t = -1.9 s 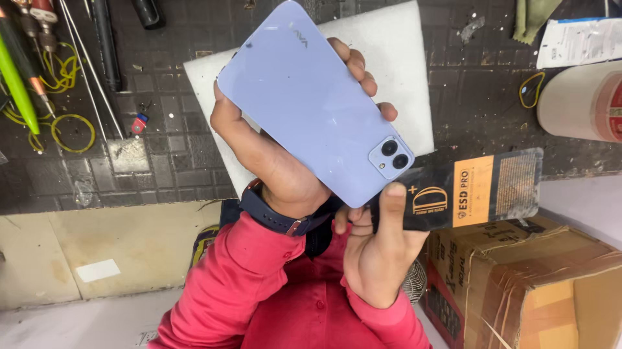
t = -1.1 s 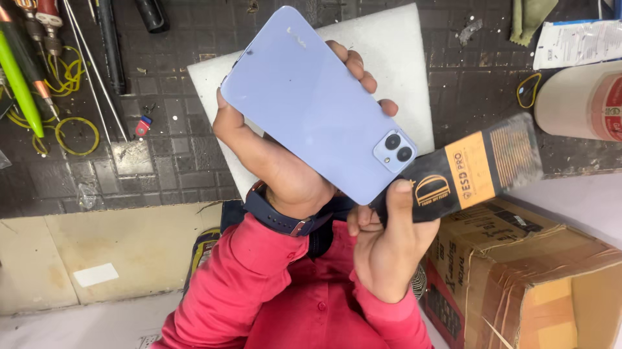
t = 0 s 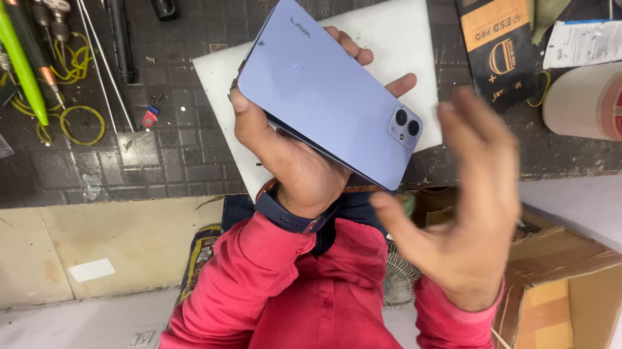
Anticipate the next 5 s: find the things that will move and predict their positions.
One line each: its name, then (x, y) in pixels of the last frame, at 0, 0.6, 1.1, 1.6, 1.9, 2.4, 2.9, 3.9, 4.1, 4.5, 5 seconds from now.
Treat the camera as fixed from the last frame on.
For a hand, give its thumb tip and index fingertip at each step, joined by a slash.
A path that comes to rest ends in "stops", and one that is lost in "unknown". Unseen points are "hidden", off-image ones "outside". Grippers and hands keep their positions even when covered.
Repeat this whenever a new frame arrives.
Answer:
lavender smartphone with loose back cover: (328, 94) (341, 99) (352, 91) (358, 88) (358, 90) (361, 89) (363, 92) (381, 98) (375, 100) (362, 102) (358, 100)
left hand: (235, 93)/(330, 58) (321, 110)/(338, 38) (382, 111)/(334, 41) (384, 117)/(342, 34) (378, 120)/(347, 37) (384, 122)/(367, 69) (383, 125)/(380, 117) (398, 125)/(377, 159) (392, 130)/(380, 160) (374, 148)/(379, 148) (365, 136)/(341, 32)
right hand: (382, 184)/(458, 118) (398, 167)/(421, 113) (426, 136)/(426, 114) (438, 137)/(431, 114) (441, 134)/(434, 112) (449, 131)/(439, 112) (455, 134)/(443, 116) (495, 131)/(474, 119) (494, 127)/(476, 120) (490, 127)/(472, 125) (490, 127)/(476, 118)

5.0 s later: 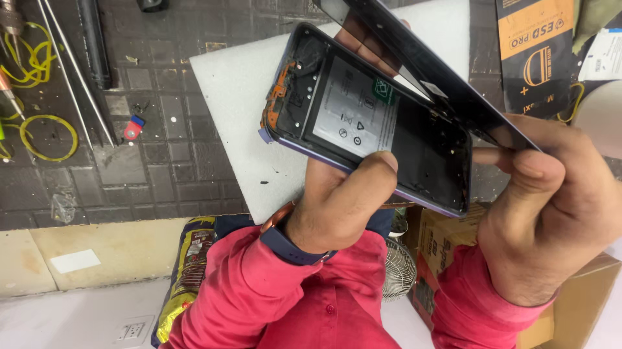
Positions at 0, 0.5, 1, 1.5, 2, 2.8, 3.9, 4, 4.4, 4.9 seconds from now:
lavender smartphone with loose back cover: (374, 116) (377, 115) (381, 115) (335, 120) (391, 186) (438, 207) (338, 159) (332, 158) (395, 135) (428, 133)
left hand: (381, 162)/(359, 32) (401, 168)/(386, 188) (410, 143)/(352, 39) (322, 163)/(344, 40) (444, 232)/(429, 99) (494, 245)/(445, 123) (364, 153)/(357, 80) (340, 119)/(356, 69) (349, 93)/(307, 64) (375, 122)/(339, 36)
right hand: (532, 168)/(506, 144) (539, 165)/(509, 149) (523, 181)/(498, 142) (379, 214)/(460, 163) (411, 183)/(464, 144) (403, 183)/(470, 132) (375, 217)/(456, 124) (410, 229)/(464, 118) (421, 198)/(494, 169) (427, 193)/(503, 199)

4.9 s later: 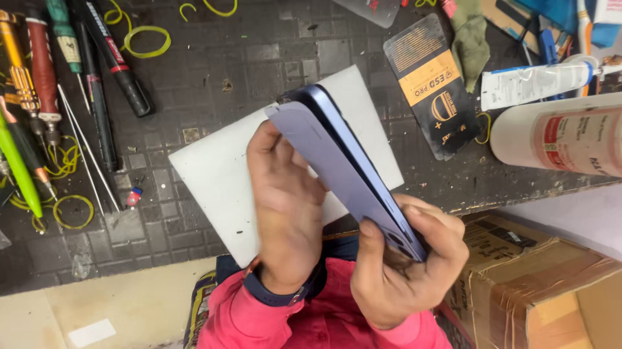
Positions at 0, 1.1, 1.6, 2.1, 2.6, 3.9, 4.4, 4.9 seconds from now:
lavender smartphone with loose back cover: (350, 174) (326, 167) (320, 168) (315, 169) (313, 173) (290, 175) (289, 179) (288, 182)
black and orange ESD Pro card: (431, 85) (431, 85) (431, 85) (431, 85) (431, 85) (463, 243) (460, 277) (384, 293)
left hand: (295, 174)/(280, 118) (351, 209)/(284, 126) (350, 216)/(283, 127) (352, 212)/(290, 126) (339, 214)/(299, 122) (328, 215)/(252, 137) (331, 218)/(257, 146) (331, 218)/(257, 151)
right hand: (369, 219)/(418, 215) (382, 228)/(378, 199) (379, 230)/(376, 202) (377, 233)/(375, 204) (446, 190)/(451, 173) (424, 223)/(460, 227) (379, 227)/(421, 231) (367, 236)/(400, 235)

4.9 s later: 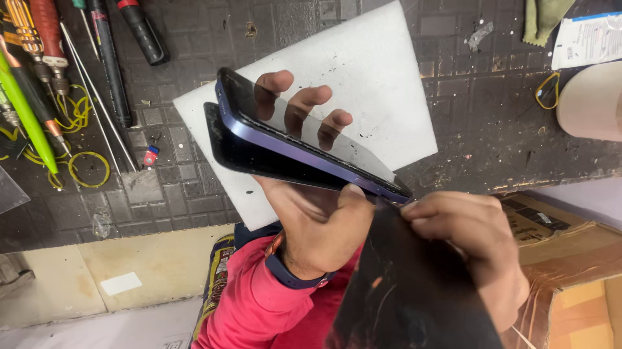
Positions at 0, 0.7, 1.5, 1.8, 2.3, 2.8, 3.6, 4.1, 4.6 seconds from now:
lavender smartphone with loose back cover: (301, 145) (305, 156) (306, 165) (307, 169) (304, 165) (306, 165) (290, 141) (306, 127) (390, 118)
black and orange ESD Pro card: (413, 286) (390, 269) (417, 271) (420, 268) (423, 266) (412, 270) (560, 149) (476, 41) (476, 41)
left hand: (351, 190)/(263, 106) (365, 183)/(268, 119) (361, 201)/(271, 127) (361, 201)/(272, 126) (363, 199)/(272, 119) (364, 198)/(276, 123) (329, 173)/(227, 99) (346, 162)/(238, 84) (316, 137)/(351, 81)
right hand: (393, 214)/(436, 216) (392, 253)/(404, 228) (400, 235)/(423, 209) (401, 240)/(417, 207) (415, 249)/(421, 209) (404, 242)/(416, 204) (459, 170)/(525, 155) (415, 191)/(447, 139) (429, 167)/(450, 108)

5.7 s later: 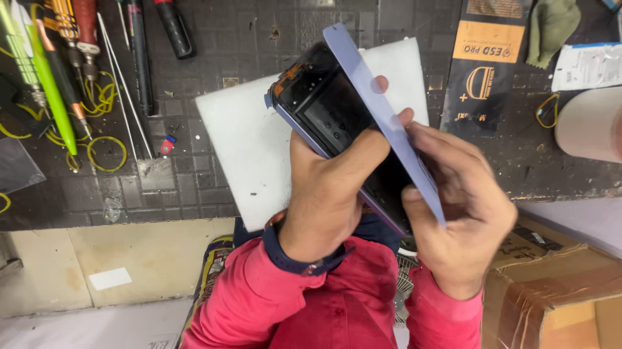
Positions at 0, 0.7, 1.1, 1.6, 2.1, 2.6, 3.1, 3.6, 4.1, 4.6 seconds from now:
lavender smartphone with loose back cover: (355, 136) (369, 139) (371, 147) (364, 161) (360, 167) (354, 156) (364, 125) (364, 127) (372, 130) (370, 127)
white foam sheet: (319, 133) (319, 133) (319, 133) (319, 133) (319, 133) (333, 115) (351, 129) stops
left hand: (383, 135)/(371, 89) (414, 126)/(371, 78) (409, 154)/(365, 95) (391, 170)/(339, 85) (393, 172)/(326, 89) (391, 155)/(324, 78) (397, 119)/(370, 51) (392, 123)/(378, 56) (394, 122)/(371, 52) (390, 123)/(391, 56)
right hand: (404, 183)/(427, 134) (443, 182)/(448, 145) (453, 172)/(460, 148) (452, 181)/(464, 152) (483, 181)/(491, 149) (373, 192)/(414, 155) (459, 166)/(477, 147) (442, 175)/(451, 157) (445, 172)/(453, 156) (445, 164)/(451, 150)

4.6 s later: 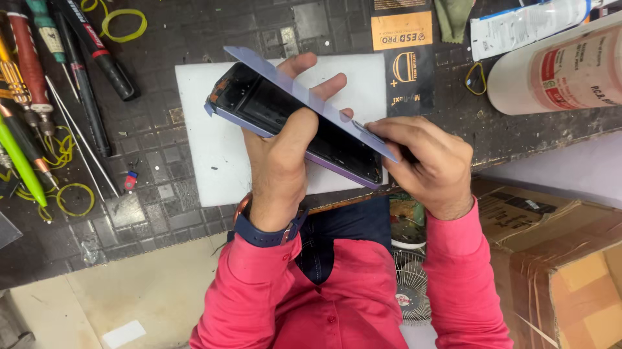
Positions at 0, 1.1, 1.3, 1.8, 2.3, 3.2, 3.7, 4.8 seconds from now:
lavender smartphone with loose back cover: (299, 121) (306, 122) (306, 122) (305, 121) (305, 123) (304, 122) (301, 121) (273, 129)
left hand: (308, 112)/(297, 57) (313, 114)/(290, 72) (313, 114)/(291, 72) (312, 116)/(295, 70) (312, 116)/(292, 65) (314, 117)/(298, 70) (308, 109)/(313, 76) (202, 111)/(260, 64)
right hand: (383, 139)/(379, 124) (387, 137)/(384, 122) (388, 136)/(386, 122) (384, 134)/(385, 124) (385, 134)/(386, 121) (383, 138)/(384, 124) (387, 132)/(389, 123) (400, 100)/(448, 68)

